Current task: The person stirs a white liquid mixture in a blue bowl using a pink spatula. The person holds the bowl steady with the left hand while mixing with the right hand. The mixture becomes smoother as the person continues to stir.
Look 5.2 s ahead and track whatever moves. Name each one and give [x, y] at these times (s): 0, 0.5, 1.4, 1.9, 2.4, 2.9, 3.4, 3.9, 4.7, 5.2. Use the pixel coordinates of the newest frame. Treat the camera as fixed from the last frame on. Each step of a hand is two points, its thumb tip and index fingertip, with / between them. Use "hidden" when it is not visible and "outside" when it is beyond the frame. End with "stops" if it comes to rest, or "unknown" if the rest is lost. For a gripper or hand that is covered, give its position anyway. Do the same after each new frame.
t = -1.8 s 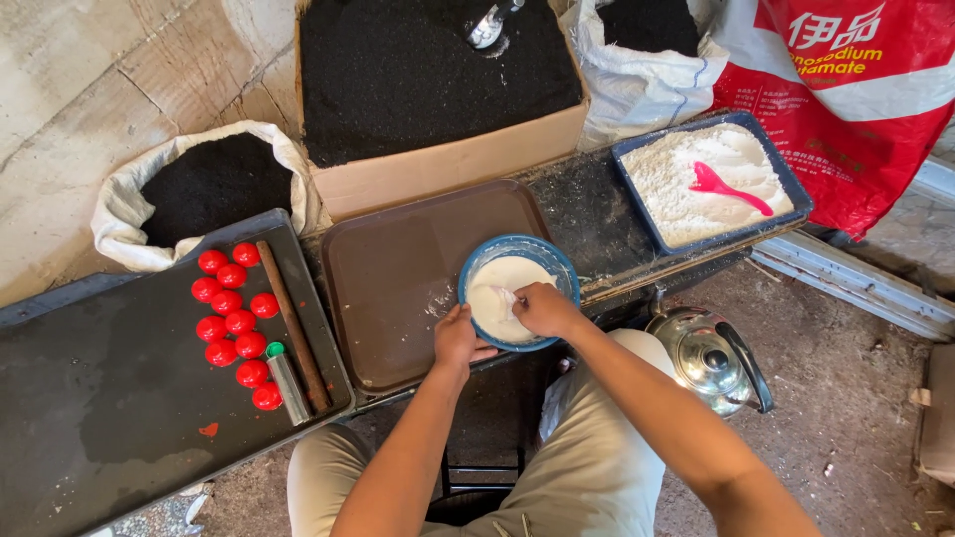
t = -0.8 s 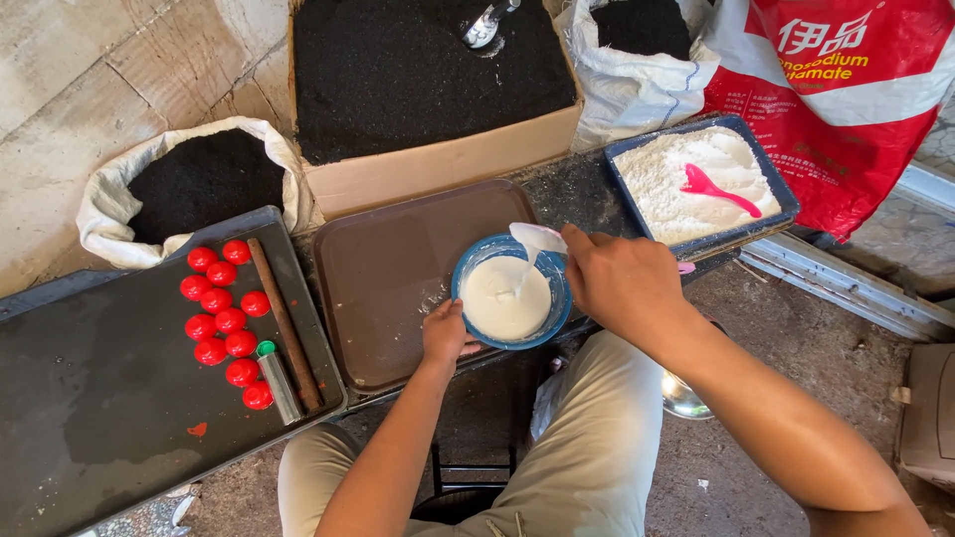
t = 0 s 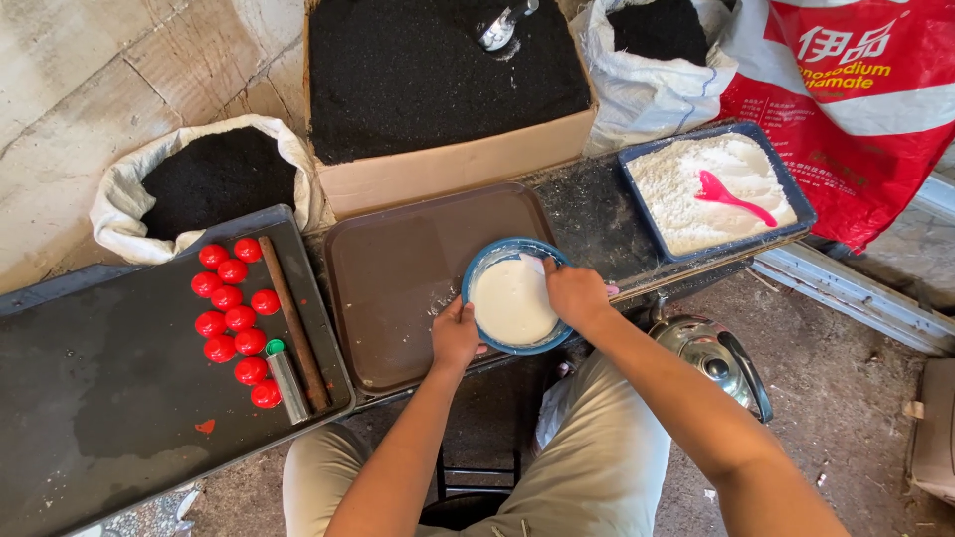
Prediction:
pale pink spatula: [564, 276] [539, 280] [573, 297] [567, 266] [576, 300] [543, 323] [523, 319] [538, 312] [573, 272] [546, 275]
left hand: [466, 305]/[465, 298] [469, 305]/[466, 296] [471, 305]/[470, 298] [468, 317]/[470, 317] [467, 318]/[469, 317] [470, 316]/[474, 316] [472, 314]/[473, 314] [471, 314]/[471, 316] [462, 305]/[455, 295] [464, 306]/[457, 295]
right hand: [556, 284]/[552, 268] [520, 286]/[519, 281] [572, 308]/[575, 313] [560, 278]/[563, 278] [567, 302]/[571, 303] [543, 326]/[547, 340] [517, 315]/[519, 327] [528, 293]/[527, 304] [570, 284]/[564, 262] [534, 277]/[535, 276]

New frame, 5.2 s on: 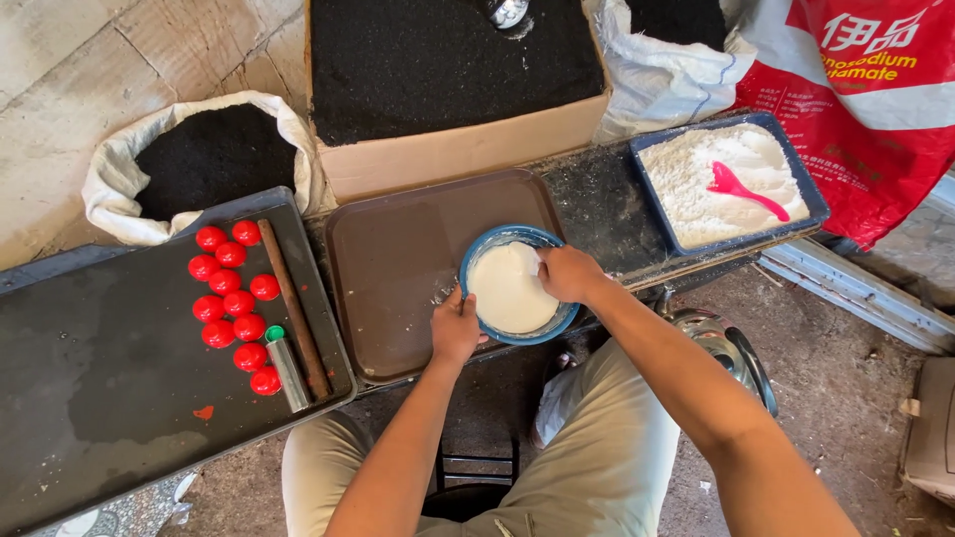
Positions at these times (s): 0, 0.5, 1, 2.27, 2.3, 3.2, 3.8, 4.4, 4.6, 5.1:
pale pink spatula: [552, 267] [529, 288] [559, 296] [535, 301] [535, 300] [592, 276] [589, 268] [586, 277] [580, 296] [551, 316]
left hand: [469, 297]/[461, 286] [469, 296]/[462, 286] [472, 298]/[466, 288] [463, 300]/[465, 298] [464, 299]/[466, 298] [466, 296]/[465, 295] [465, 296]/[465, 294] [470, 310]/[469, 306] stops
right hand: [540, 268]/[541, 268] [513, 296]/[513, 299] [553, 310]/[552, 307] [528, 307]/[530, 314] [526, 309]/[528, 315] [585, 285]/[577, 265] [589, 276]/[571, 256] [579, 279]/[572, 262] [577, 295]/[569, 285] [543, 320]/[540, 317]

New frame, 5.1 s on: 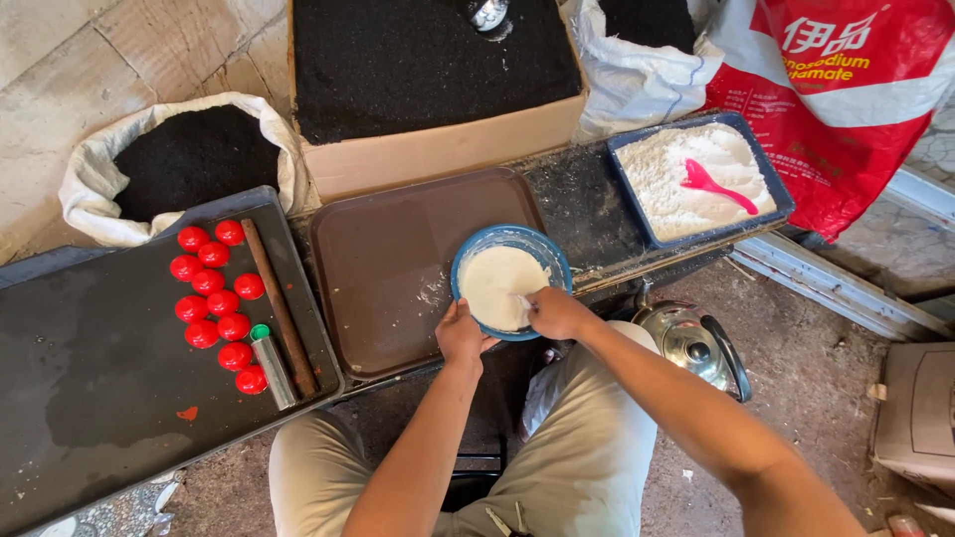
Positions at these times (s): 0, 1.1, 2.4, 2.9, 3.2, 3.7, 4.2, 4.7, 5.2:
pale pink spatula: [534, 307] [530, 292] [569, 268] [561, 262] [550, 262] [520, 279] [537, 280] [563, 273] [544, 262]
left hand: [460, 303]/[459, 300] [466, 295]/[466, 294] [459, 292]/[458, 292] [461, 298]/[453, 287] [459, 294]/[451, 285] [464, 294]/[455, 283] [457, 280]/[455, 270] [477, 314]/[452, 299] [470, 296]/[450, 277]
right hand: [527, 311]/[524, 309] [531, 287]/[532, 297] [553, 272]/[545, 253] [554, 268]/[548, 249] [533, 263]/[529, 257] [509, 289]/[503, 286] [547, 297]/[527, 281] [553, 282]/[553, 268] [533, 266]/[535, 272]

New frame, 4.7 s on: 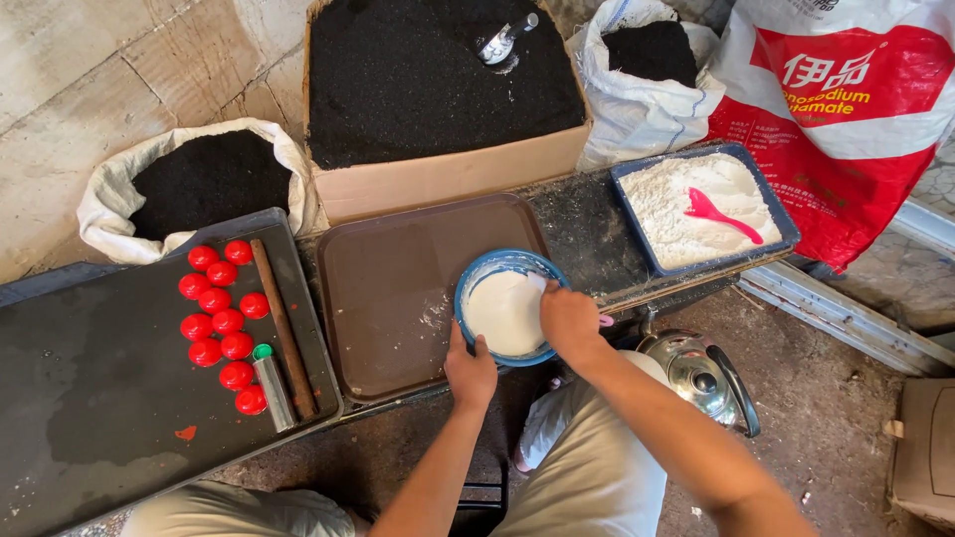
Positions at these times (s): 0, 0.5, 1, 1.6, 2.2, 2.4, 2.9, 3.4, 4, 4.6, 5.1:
pale pink spatula: [566, 298] [546, 287] [521, 302] [570, 280] [563, 267] [568, 279] [554, 316] [529, 326] [525, 294] [558, 287] [579, 283]
left hand: [478, 338]/[454, 322] [471, 320]/[452, 300] [467, 316]/[447, 294] [459, 308]/[445, 297] [480, 332]/[469, 327] [477, 333]/[468, 327] [480, 330]/[473, 323] [484, 324]/[476, 318] [474, 326]/[470, 319] [481, 319]/[476, 314] [475, 324]/[469, 318]
right hand: [555, 307]/[556, 293] [536, 291]/[537, 297] [513, 306]/[509, 309] [565, 291]/[552, 274] [555, 282]/[541, 268] [559, 297]/[560, 294] [548, 322]/[552, 328] [527, 326]/[531, 334] [521, 294]/[520, 293] [557, 293]/[551, 287] [568, 290]/[556, 269]

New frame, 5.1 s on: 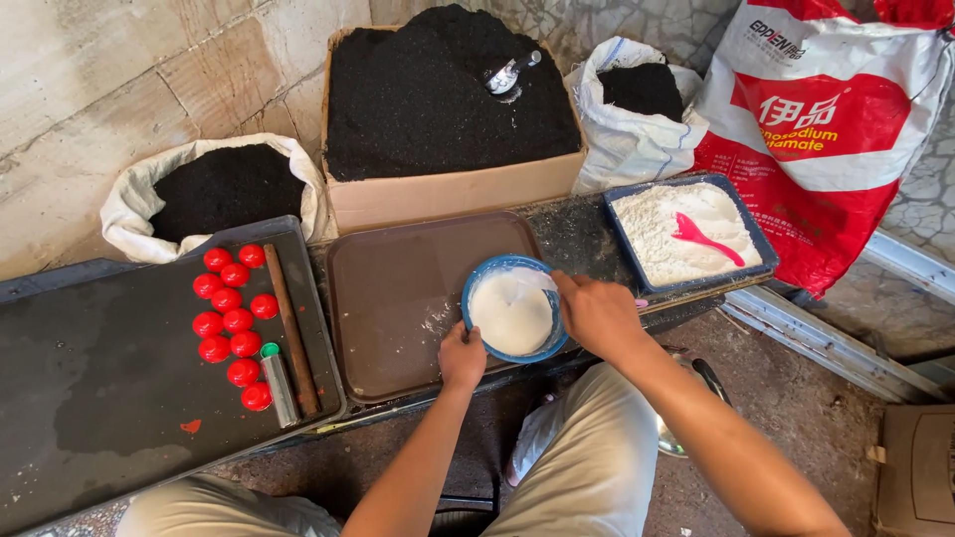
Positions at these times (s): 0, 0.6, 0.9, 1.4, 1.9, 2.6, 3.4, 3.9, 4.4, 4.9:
pale pink spatula: [576, 289] [560, 299] [556, 294] [529, 305] [529, 320] [569, 313] [575, 311] [548, 307] [537, 290] [532, 307]
left hand: [476, 330]/[469, 324] [476, 332]/[462, 318] [479, 331]/[463, 317] [477, 330]/[461, 318] [480, 325]/[466, 309] [469, 325]/[466, 319] [476, 333]/[464, 322] [474, 337]/[458, 317] [472, 333]/[457, 312] [456, 310]/[453, 291]
right hand: [565, 295]/[555, 276] [552, 305]/[548, 285] [538, 295]/[539, 287] [521, 306]/[515, 297] [520, 328]/[512, 320] [563, 327]/[549, 302] [562, 317]/[553, 292] [537, 308]/[536, 296] [517, 294]/[513, 290] [520, 312]/[510, 304]

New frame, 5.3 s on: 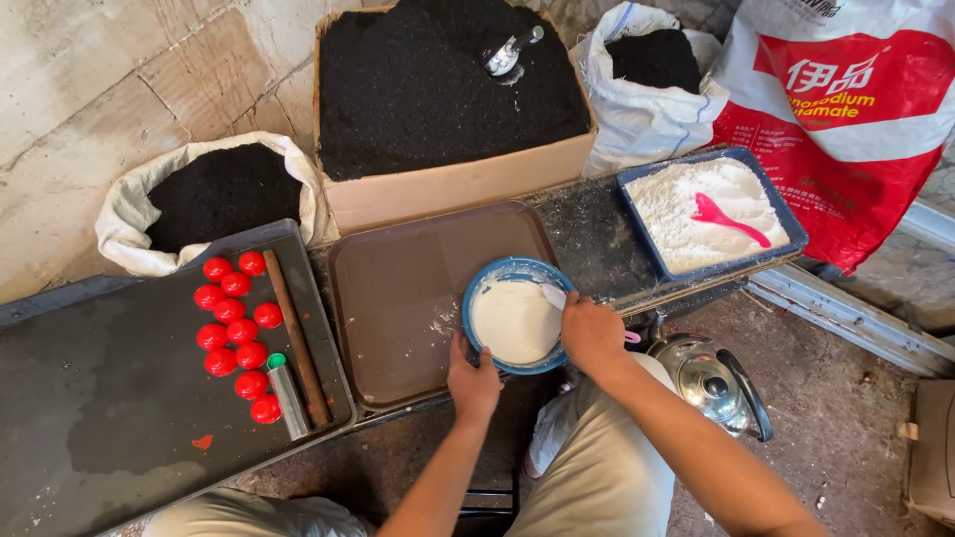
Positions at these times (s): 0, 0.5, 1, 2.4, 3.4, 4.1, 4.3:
pale pink spatula: [583, 313] [569, 295] [532, 282] [567, 289] [550, 321] [521, 332] [509, 334]
left hand: [483, 350]/[453, 333] [482, 349]/[460, 326] [457, 316]/[450, 285] [469, 343]/[447, 332] [475, 353]/[459, 341] stops
right hand: [576, 318]/[576, 300] [558, 297]/[560, 298] [522, 290]/[526, 296] [567, 301]/[551, 285] [550, 327]/[562, 337] [514, 338]/[519, 341] [507, 328]/[510, 332]

